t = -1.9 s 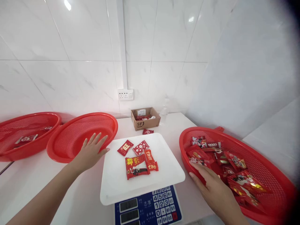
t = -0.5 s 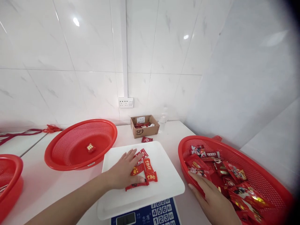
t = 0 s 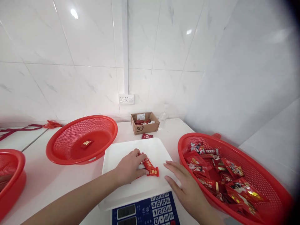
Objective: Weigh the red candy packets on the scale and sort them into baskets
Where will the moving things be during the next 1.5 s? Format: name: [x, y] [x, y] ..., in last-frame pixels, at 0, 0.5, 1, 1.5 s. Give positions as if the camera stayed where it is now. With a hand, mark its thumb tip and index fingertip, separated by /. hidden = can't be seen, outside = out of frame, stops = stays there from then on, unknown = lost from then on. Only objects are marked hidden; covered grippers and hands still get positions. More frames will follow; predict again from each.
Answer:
red packet with white dots: [140, 155] [125, 153] [112, 144] [100, 135]
large red packet with yellow lettering: [140, 167] [119, 166] [78, 151] [78, 151]
narrow orange-red candy packets: [151, 167] [146, 164] [146, 166] [144, 171]
left hand: [147, 172]/[148, 160] [130, 156]/[130, 151] [112, 142]/[112, 136] [141, 157]/[145, 159]
right hand: [169, 176]/[164, 165] [148, 175]/[142, 170] [149, 171]/[143, 170] [143, 172]/[140, 161]

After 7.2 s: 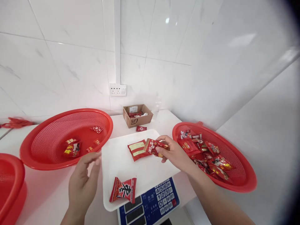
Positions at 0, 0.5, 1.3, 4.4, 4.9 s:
red packet with black character: [123, 189] [136, 168] [137, 169] [134, 165] [134, 165]
red and gold cookie packet: [155, 147] [153, 149] [156, 155] [151, 161] [151, 161]
left hand: [99, 163]/[99, 157] [135, 166]/[134, 169] [145, 168]/[146, 150] unknown
right hand: [156, 147]/[155, 143] [157, 149]/[152, 148] [162, 158]/[155, 148] [191, 147]/[190, 143] [192, 141]/[192, 138]

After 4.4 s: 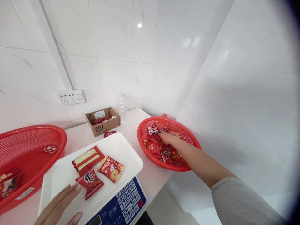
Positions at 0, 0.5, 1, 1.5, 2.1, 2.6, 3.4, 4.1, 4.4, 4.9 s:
red packet with black character: [90, 183] [90, 183] [90, 183] [90, 183] [89, 193] [90, 188] [87, 183] stops
red and gold cookie packet: [111, 169] [111, 169] [111, 169] [111, 169] [111, 169] [105, 179] [105, 181] [106, 178] stops
small dark red packet with white logo: hidden hidden [159, 129] [109, 153] [102, 170] [107, 160] [107, 160] [107, 160] [104, 162] [104, 163]
right hand: [158, 141]/[158, 137] [158, 135]/[158, 132] [157, 129]/[157, 127] [120, 152]/[113, 155] [110, 173]/[100, 164] [107, 179]/[103, 170] [115, 176]/[103, 181] [111, 170]/[105, 162] [108, 173]/[102, 165] [109, 175]/[103, 166]

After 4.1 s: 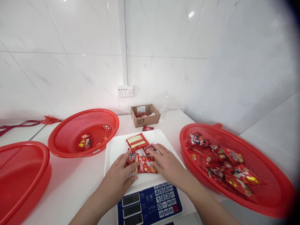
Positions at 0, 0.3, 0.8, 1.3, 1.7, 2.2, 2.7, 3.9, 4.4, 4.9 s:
red packet with pale yellow stripes: [137, 141] [137, 141] [137, 141] [137, 141] [137, 141] [137, 141] [135, 142] [131, 146] stops
red packet with black character: [132, 160] [132, 160] [133, 160] [136, 161] [138, 163] [139, 159] [141, 163] [133, 166] stops
red and gold cookie packet: [147, 165] [146, 165] [146, 165] [150, 165] [151, 163] [150, 160] [150, 160] [150, 164] stops
left hand: [133, 174]/[139, 164] [133, 174]/[140, 165] [134, 175]/[140, 165] [136, 177]/[143, 165] [137, 172]/[142, 159] [142, 161]/[143, 148] [151, 165]/[148, 150] unknown
right hand: [153, 160]/[147, 151] [150, 162]/[145, 152] [151, 163]/[145, 154] [156, 162]/[150, 153] [156, 161]/[151, 152] [157, 160]/[150, 150] [158, 162]/[151, 152] [173, 189]/[165, 178] [187, 218]/[176, 199] outside

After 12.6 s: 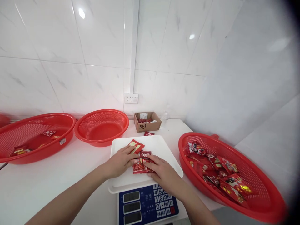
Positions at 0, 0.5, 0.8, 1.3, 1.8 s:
red packet with pale yellow stripes: [136, 146] [134, 147] [134, 147] [126, 152] [130, 152]
red packet with black character: [138, 166] [137, 165] [138, 163] [124, 137] [126, 137]
red and gold cookie packet: [148, 166] [147, 163] [147, 162] [147, 158] [152, 154]
small dark red packet with white logo: [146, 154] [146, 154] [146, 154] [146, 150] [145, 146]
left hand: [137, 161]/[141, 157] [135, 180]/[139, 156] [134, 162]/[138, 159] [124, 142]/[127, 146] [127, 141]/[131, 143]
right hand: [150, 172]/[142, 164] [153, 164]/[147, 160] [151, 164]/[146, 159] [149, 161]/[143, 147] [152, 152]/[146, 146]

